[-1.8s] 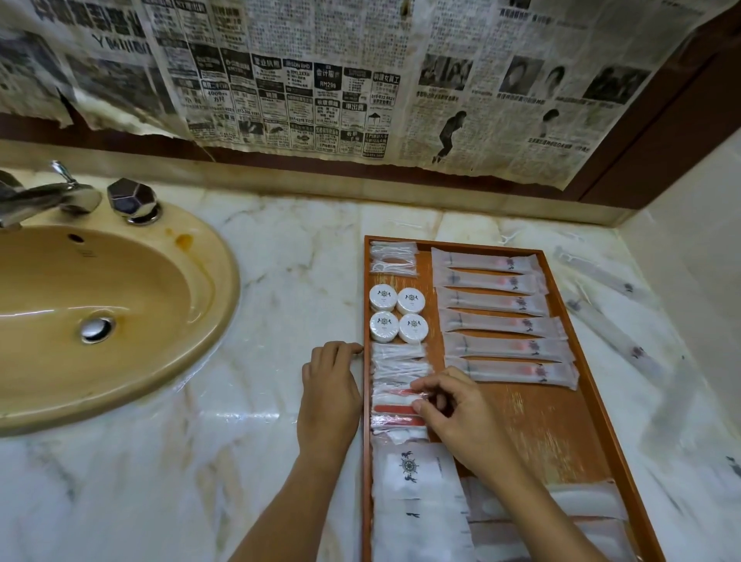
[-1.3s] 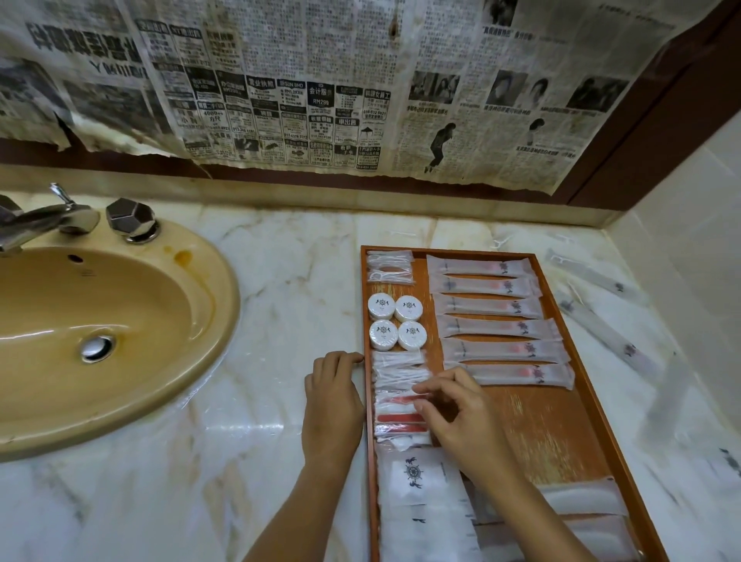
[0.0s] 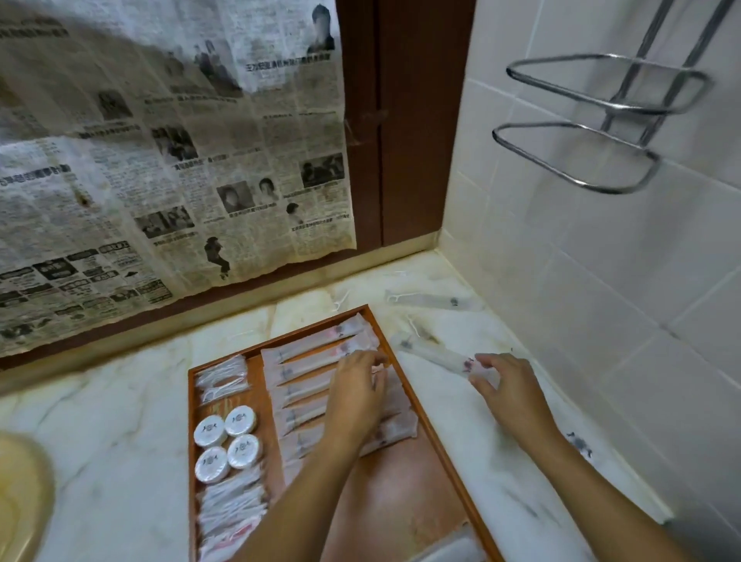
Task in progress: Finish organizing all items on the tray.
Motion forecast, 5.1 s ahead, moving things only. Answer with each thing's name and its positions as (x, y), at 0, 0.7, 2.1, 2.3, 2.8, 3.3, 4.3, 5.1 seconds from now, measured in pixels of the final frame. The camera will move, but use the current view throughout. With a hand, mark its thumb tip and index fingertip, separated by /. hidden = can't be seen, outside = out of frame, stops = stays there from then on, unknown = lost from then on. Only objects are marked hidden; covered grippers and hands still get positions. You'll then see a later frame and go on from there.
toothbrush in frosted packet: (446, 358) (445, 352) (397, 372) (377, 387) (359, 407) (354, 414) (361, 426) (362, 479)
left hand: (381, 365)/(388, 355) (409, 343)/(419, 319) (344, 373)/(353, 373) (324, 391)/(332, 392) (295, 415)/(303, 420) (293, 424)/(298, 424) (297, 439)/(301, 445) (305, 486)/(294, 468)
right hand: (473, 378)/(476, 360) (476, 363)/(469, 363) (450, 367)/(440, 356) (437, 378)/(430, 365) (413, 384)/(408, 374) (407, 393)/(398, 381) (415, 405)/(404, 395) (419, 440)/(409, 425)

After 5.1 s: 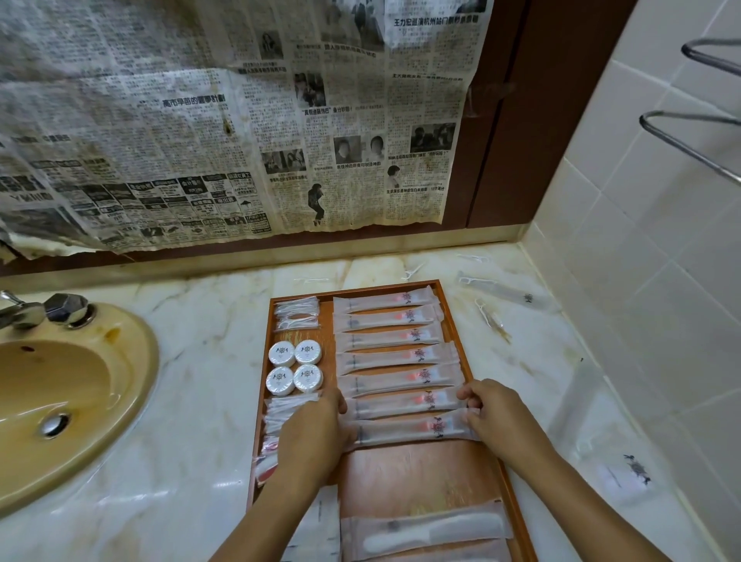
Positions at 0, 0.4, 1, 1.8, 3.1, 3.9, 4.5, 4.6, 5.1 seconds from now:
white comb in frosted packet: (573, 408) (573, 408) (573, 408) (573, 408) (523, 392) (428, 409) (417, 451) (416, 456) (419, 473)
left hand: (354, 421)/(347, 403) (350, 432)/(349, 412) (353, 432)/(355, 419) (433, 393)/(433, 382) (545, 390)/(549, 397) (377, 377)/(379, 380) (352, 454)/(343, 470) (350, 462)/(333, 481) (351, 483)/(350, 465)
right hand: (466, 415)/(458, 398) (449, 433)/(442, 412) (445, 438)/(437, 412) (536, 416)/(539, 396) (588, 395)/(582, 386) (487, 432)/(480, 431) (485, 454)/(478, 435) (485, 454)/(480, 439) (482, 457)/(475, 452)

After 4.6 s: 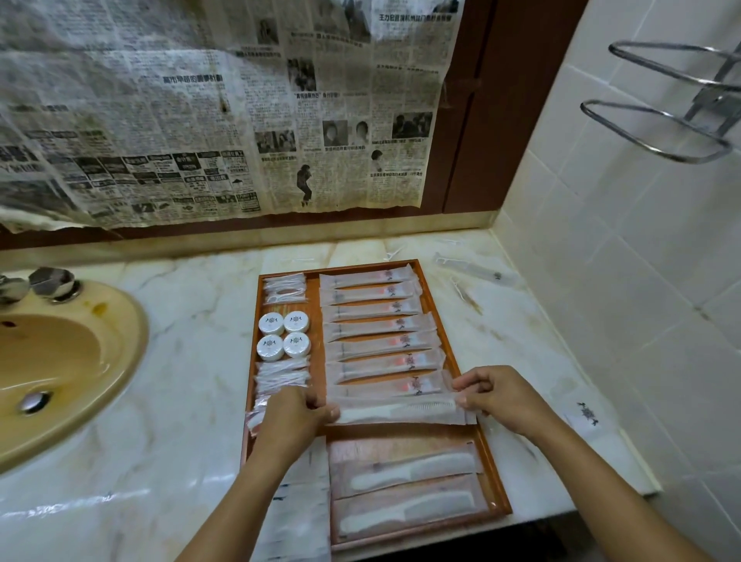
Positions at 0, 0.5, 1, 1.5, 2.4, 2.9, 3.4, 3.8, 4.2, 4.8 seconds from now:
white comb in frosted packet: (398, 410) (400, 427) (400, 433) (402, 434) (401, 442) (411, 438) stops
small white sachet with black logo: (582, 416) (582, 416) (582, 416) (582, 416) (582, 416) (582, 416) (582, 416) (581, 420) (584, 409) (503, 349)
left hand: (339, 410)/(324, 423) (339, 431)/(338, 416) (340, 423)/(344, 419) (347, 424)/(352, 411) (352, 441)/(358, 418) (423, 389)/(425, 382) (562, 399)/(562, 392) (580, 465)/(560, 422) (564, 415)/(564, 410) (485, 341)/(495, 343)
right hand: (459, 400)/(455, 388) (456, 406)/(451, 402) (454, 408)/(447, 402) (452, 414)/(441, 402) (451, 426)/(441, 416) (519, 405)/(511, 390) (600, 430)/(603, 406) (602, 430)/(602, 401) (611, 417)/(603, 389) (524, 347)/(525, 343)

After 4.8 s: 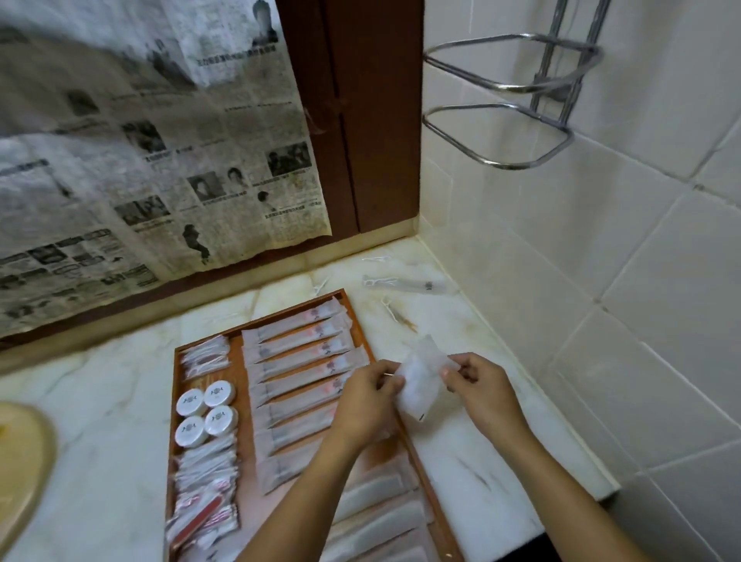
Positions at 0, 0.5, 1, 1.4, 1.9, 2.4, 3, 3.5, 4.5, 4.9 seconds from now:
small white sachet with black logo: (421, 377) (273, 417) (181, 463) (177, 513) outside outside outside outside outside outside
left hand: (399, 376)/(410, 375) (248, 422)/(252, 419) (164, 476)/(163, 476) (159, 524)/(155, 512) outside outside outside outside (237, 439)/(259, 435) (325, 359)/(345, 357)
right hand: (442, 369)/(441, 366) (294, 397)/(288, 392) (204, 449)/(193, 440) (211, 518)/(193, 516) outside/(210, 553) outside/(219, 551) outside/(219, 553) outside/(219, 560) (323, 427)/(309, 416) (422, 366)/(414, 347)

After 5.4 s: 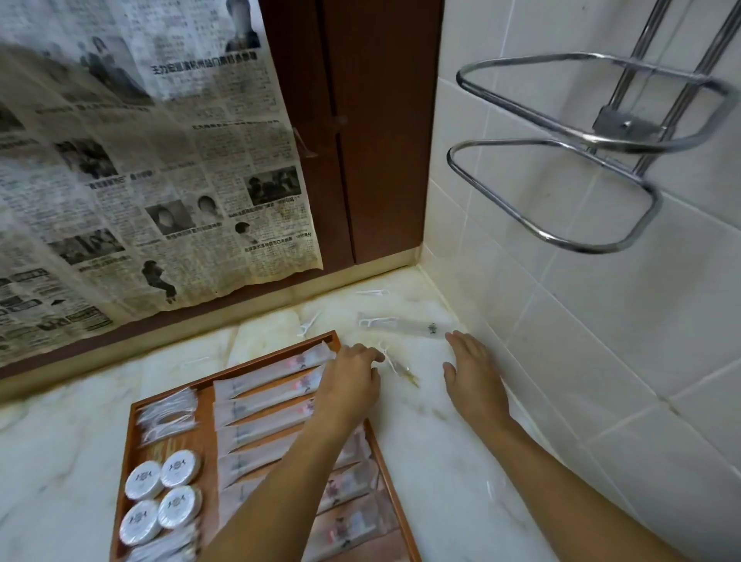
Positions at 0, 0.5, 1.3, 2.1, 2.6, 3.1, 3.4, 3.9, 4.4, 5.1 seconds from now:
white comb in frosted packet: (408, 327) (407, 331) (401, 334) (303, 477) (303, 558) outside outside stops
left hand: (370, 364)/(382, 351) (374, 345)/(388, 321) (358, 325)/(362, 327) (217, 510)/(216, 510) outside outside outside outside outside outside
right hand: (449, 363)/(452, 334) (448, 346)/(437, 331) (446, 341)/(439, 333) (373, 456)/(374, 451) (379, 529)/(377, 524) (381, 544)/(374, 548) (378, 541)/(372, 542) (381, 538)/(376, 537) (374, 546)/(366, 530) (379, 539)/(371, 535)

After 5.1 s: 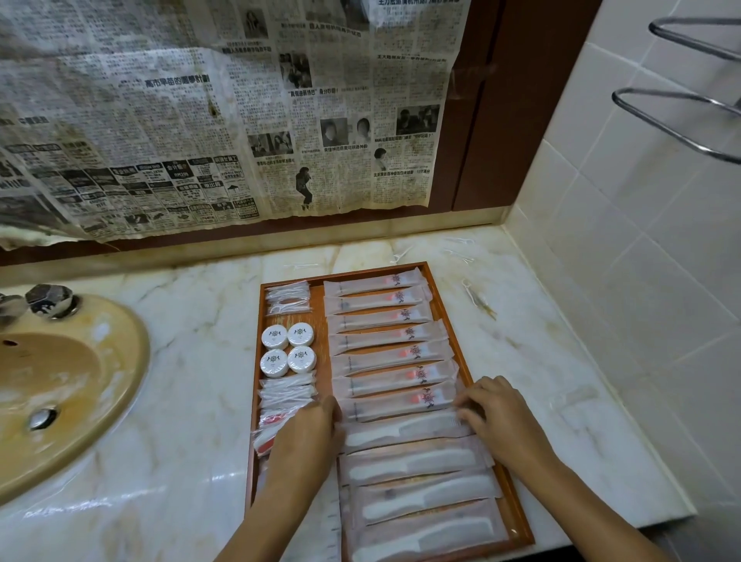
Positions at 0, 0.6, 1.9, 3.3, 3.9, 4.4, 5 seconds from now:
wrapped white floss pick: (471, 294) (471, 294) (474, 287) (408, 237) (410, 251) (399, 243) (369, 227)
wrapped white floss pick: (399, 255) (399, 255) (399, 255) (399, 255) (399, 255) (397, 243) (369, 226)
wrapped white floss pick: (459, 241) (459, 241) (459, 241) (456, 239) (454, 240) (444, 243) (451, 241)
wrapped white floss pick: (462, 257) (462, 257) (462, 257) (460, 237) (457, 238) (446, 242) (453, 241)
left hand: (343, 416)/(341, 410) (476, 353)/(477, 357) (469, 289)/(461, 289) (400, 239)/(399, 239) (404, 246)/(413, 245) (398, 239)/(391, 240) (365, 239)/(366, 242)
right hand: (459, 410)/(453, 407) (592, 402)/(575, 380) (547, 296)/(548, 298) (466, 240)/(464, 241) (457, 239)/(456, 233) (450, 245)/(447, 247) (449, 245)/(460, 244)

